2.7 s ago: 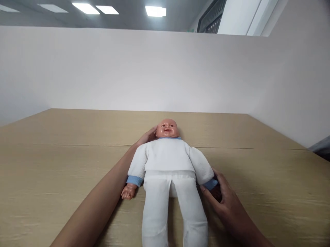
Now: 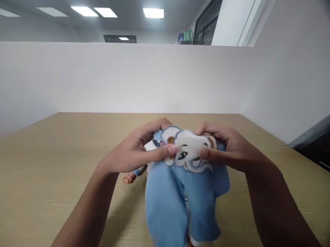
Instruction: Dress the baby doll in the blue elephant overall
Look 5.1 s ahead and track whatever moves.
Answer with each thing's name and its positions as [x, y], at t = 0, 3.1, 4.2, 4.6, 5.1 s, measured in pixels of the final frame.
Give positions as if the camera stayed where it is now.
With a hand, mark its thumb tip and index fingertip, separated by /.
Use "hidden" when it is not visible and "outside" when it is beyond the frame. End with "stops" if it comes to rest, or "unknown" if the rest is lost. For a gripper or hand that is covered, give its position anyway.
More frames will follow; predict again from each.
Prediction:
blue elephant overall: [185, 180] [182, 167] [174, 238] [172, 216] [170, 237]
left hand: [176, 151]/[168, 146] [165, 197]/[172, 177] [164, 224]/[161, 241] [154, 210]/[153, 197] [155, 241]/[155, 239]
right hand: [196, 161]/[196, 149] [196, 178]/[180, 159] [176, 228]/[173, 211] [174, 207]/[175, 202] [173, 234]/[171, 219]

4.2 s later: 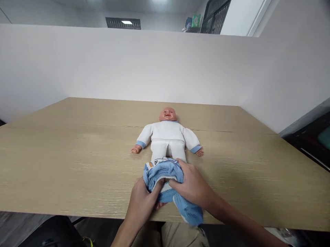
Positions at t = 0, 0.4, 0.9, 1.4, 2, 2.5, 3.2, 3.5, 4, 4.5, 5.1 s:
blue elephant overall: [170, 185] [169, 172] [167, 186] [166, 175] [169, 164] [174, 165] [178, 167] [178, 167] [181, 170] [179, 166] [177, 161]
left hand: [163, 176]/[161, 188] [156, 168]/[155, 162] [156, 187]/[156, 188] [152, 176]/[147, 166] [155, 168]/[154, 155] [172, 151]/[171, 147] [176, 163]/[175, 160] [178, 159]/[181, 159] [178, 161]/[181, 163] [174, 167]/[178, 167] [165, 174]/[183, 165]
right hand: [172, 180]/[170, 170] [171, 166]/[173, 163] [169, 183]/[169, 175] [171, 179]/[168, 169] [176, 167]/[169, 146] [187, 158]/[177, 150] [191, 156]/[181, 150] [192, 168]/[186, 166] [200, 178]/[189, 178] [201, 179]/[187, 179] [197, 174]/[196, 171]

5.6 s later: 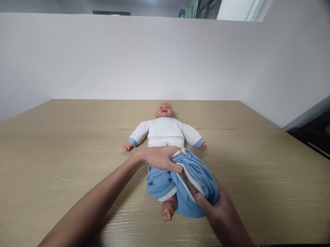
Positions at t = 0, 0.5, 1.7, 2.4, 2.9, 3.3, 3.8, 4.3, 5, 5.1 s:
blue elephant overall: [180, 182] [181, 202] [180, 187] [177, 178] [168, 172] [168, 174] [164, 161] [162, 165] [163, 158] [163, 158]
left hand: [185, 176]/[186, 172] [175, 197]/[176, 180] [172, 194]/[177, 174] [172, 196]/[170, 170] [155, 163]/[148, 161] [150, 165]/[155, 160] [151, 137]/[149, 142] [148, 143]/[149, 145] [150, 132]/[149, 138] [148, 136]/[148, 139]

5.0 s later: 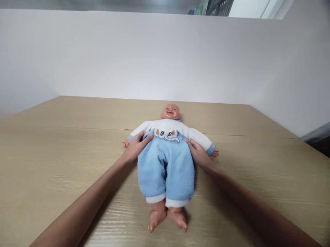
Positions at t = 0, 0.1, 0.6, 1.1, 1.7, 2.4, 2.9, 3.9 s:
blue elephant overall: [167, 162] [167, 162] [166, 169] stops
left hand: [155, 133]/[152, 139] [152, 137]/[152, 141] [149, 143]/[149, 145] [150, 137]/[150, 141] [150, 140]/[153, 141] [149, 138]/[150, 141] [143, 134]/[144, 133] [144, 142]/[144, 138]
right hand: [184, 138]/[184, 144] [186, 140]/[182, 144] [186, 146]/[182, 148] [187, 140]/[187, 145] [188, 144]/[185, 146] [189, 142]/[188, 145] [187, 129]/[188, 135] [150, 124]/[143, 119]

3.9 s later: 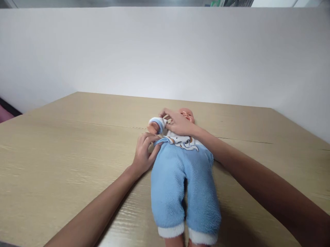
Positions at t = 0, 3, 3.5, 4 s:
right hand: [166, 126]/[159, 120] [184, 127]/[180, 125] [184, 129]/[186, 128] [183, 134]/[183, 133]

